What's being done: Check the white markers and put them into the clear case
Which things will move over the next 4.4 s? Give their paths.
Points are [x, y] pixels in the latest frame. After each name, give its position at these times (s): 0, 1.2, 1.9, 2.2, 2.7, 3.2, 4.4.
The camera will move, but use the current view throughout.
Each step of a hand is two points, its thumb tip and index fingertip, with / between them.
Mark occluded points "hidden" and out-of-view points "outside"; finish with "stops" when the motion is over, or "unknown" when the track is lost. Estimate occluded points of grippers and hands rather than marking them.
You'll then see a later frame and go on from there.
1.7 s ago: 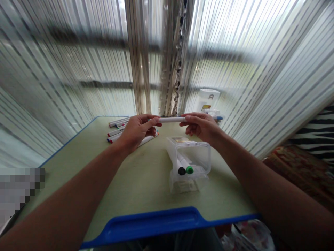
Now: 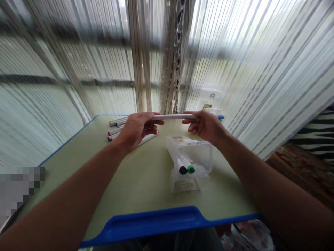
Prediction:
left hand: [155, 116]/[161, 117] [163, 119]/[162, 121] [154, 116]/[160, 116] [153, 115]/[159, 114] [162, 119]/[161, 118] [166, 124]/[160, 124] [157, 116]/[161, 117]
right hand: [192, 115]/[183, 115] [186, 116]/[182, 117] [192, 114]/[183, 114] [192, 115]/[183, 113] [186, 117]/[183, 117] [181, 121]/[181, 121] [187, 116]/[183, 116]

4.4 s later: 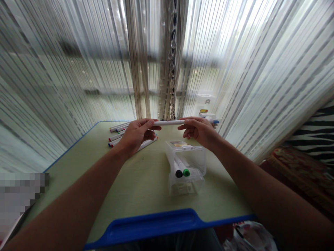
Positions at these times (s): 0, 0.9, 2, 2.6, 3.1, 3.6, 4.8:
left hand: [155, 122]/[159, 123] [150, 121]/[157, 121] [163, 129]/[161, 126] [161, 125]/[160, 124] [153, 122]/[159, 123] [150, 121]/[158, 122] [163, 128]/[160, 126]
right hand: [183, 122]/[180, 121] [190, 121]/[179, 119] [180, 124]/[180, 126] [181, 121]/[180, 124] [186, 120]/[180, 120] [189, 121]/[180, 120] [180, 124]/[180, 124]

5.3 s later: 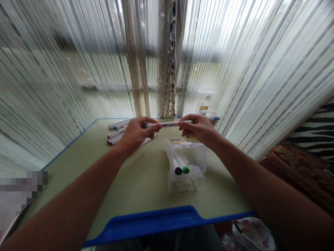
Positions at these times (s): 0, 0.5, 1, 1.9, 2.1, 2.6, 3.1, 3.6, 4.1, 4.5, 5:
left hand: [165, 127]/[160, 126] [160, 122]/[158, 122] [154, 118]/[158, 120] [151, 117]/[157, 120] [151, 116]/[157, 121] [151, 115]/[157, 121] [164, 128]/[160, 128] [157, 120]/[160, 123] [151, 120]/[153, 129] [152, 122]/[153, 128] [166, 129]/[161, 125]
right hand: [177, 123]/[180, 124] [180, 119]/[182, 120] [182, 117]/[182, 119] [189, 117]/[180, 117] [190, 117]/[180, 117] [188, 117]/[180, 117] [178, 122]/[179, 121] [180, 117]/[177, 121] [182, 114]/[177, 121] [179, 119]/[178, 122] [175, 124]/[176, 124]

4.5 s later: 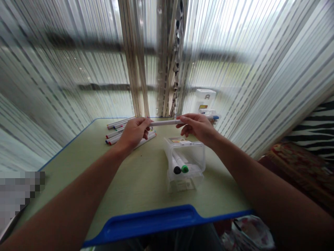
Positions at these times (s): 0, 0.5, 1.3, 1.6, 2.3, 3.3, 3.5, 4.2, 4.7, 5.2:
left hand: [151, 121]/[152, 128] [165, 128]/[160, 124] [160, 119]/[157, 121] [158, 121]/[158, 121] [151, 118]/[156, 122] [151, 119]/[150, 115] [151, 117]/[149, 113] [166, 122]/[163, 112] [166, 119]/[158, 115] [155, 111]/[149, 114]
right hand: [178, 118]/[177, 121] [174, 123]/[175, 123] [180, 113]/[181, 124] [180, 113]/[182, 126] [180, 115]/[176, 120] [175, 125]/[175, 124] [174, 127]/[174, 125] [173, 129]/[172, 124] [173, 128]/[172, 123] [178, 117]/[179, 126]

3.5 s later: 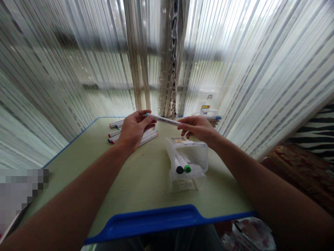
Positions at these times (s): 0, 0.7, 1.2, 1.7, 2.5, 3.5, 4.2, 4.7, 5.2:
white marker with teal ends: [166, 120] [172, 120] [170, 119] [168, 116] [176, 125] [172, 120] [180, 128] [176, 122] [170, 120]
left hand: [153, 117]/[151, 112] [169, 122]/[166, 111] [168, 119]/[160, 114] [157, 111]/[151, 113] [178, 131]/[172, 124] [170, 121]/[167, 111] [179, 135]/[181, 126] [174, 128]/[172, 120] [158, 123]/[154, 119]
right hand: [177, 127]/[176, 125] [175, 129]/[174, 124] [175, 128]/[174, 122] [180, 117]/[181, 126] [175, 129]/[173, 123] [177, 128]/[176, 124] [177, 129]/[176, 125] [179, 126]/[178, 123] [177, 126]/[178, 121]

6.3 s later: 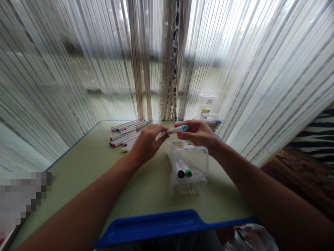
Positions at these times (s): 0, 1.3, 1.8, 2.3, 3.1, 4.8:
white marker with teal ends: [174, 130] [176, 124] [174, 129] [175, 124] [173, 122] hidden
left hand: [168, 136]/[170, 133] [165, 133]/[167, 128] [163, 134]/[164, 131] [166, 131]/[165, 127] [161, 123]/[159, 127] [173, 137]/[176, 137]
right hand: [178, 137]/[175, 127] [184, 125]/[185, 121] [178, 134]/[178, 126] [185, 120]/[185, 120] [183, 123]/[181, 121] unknown

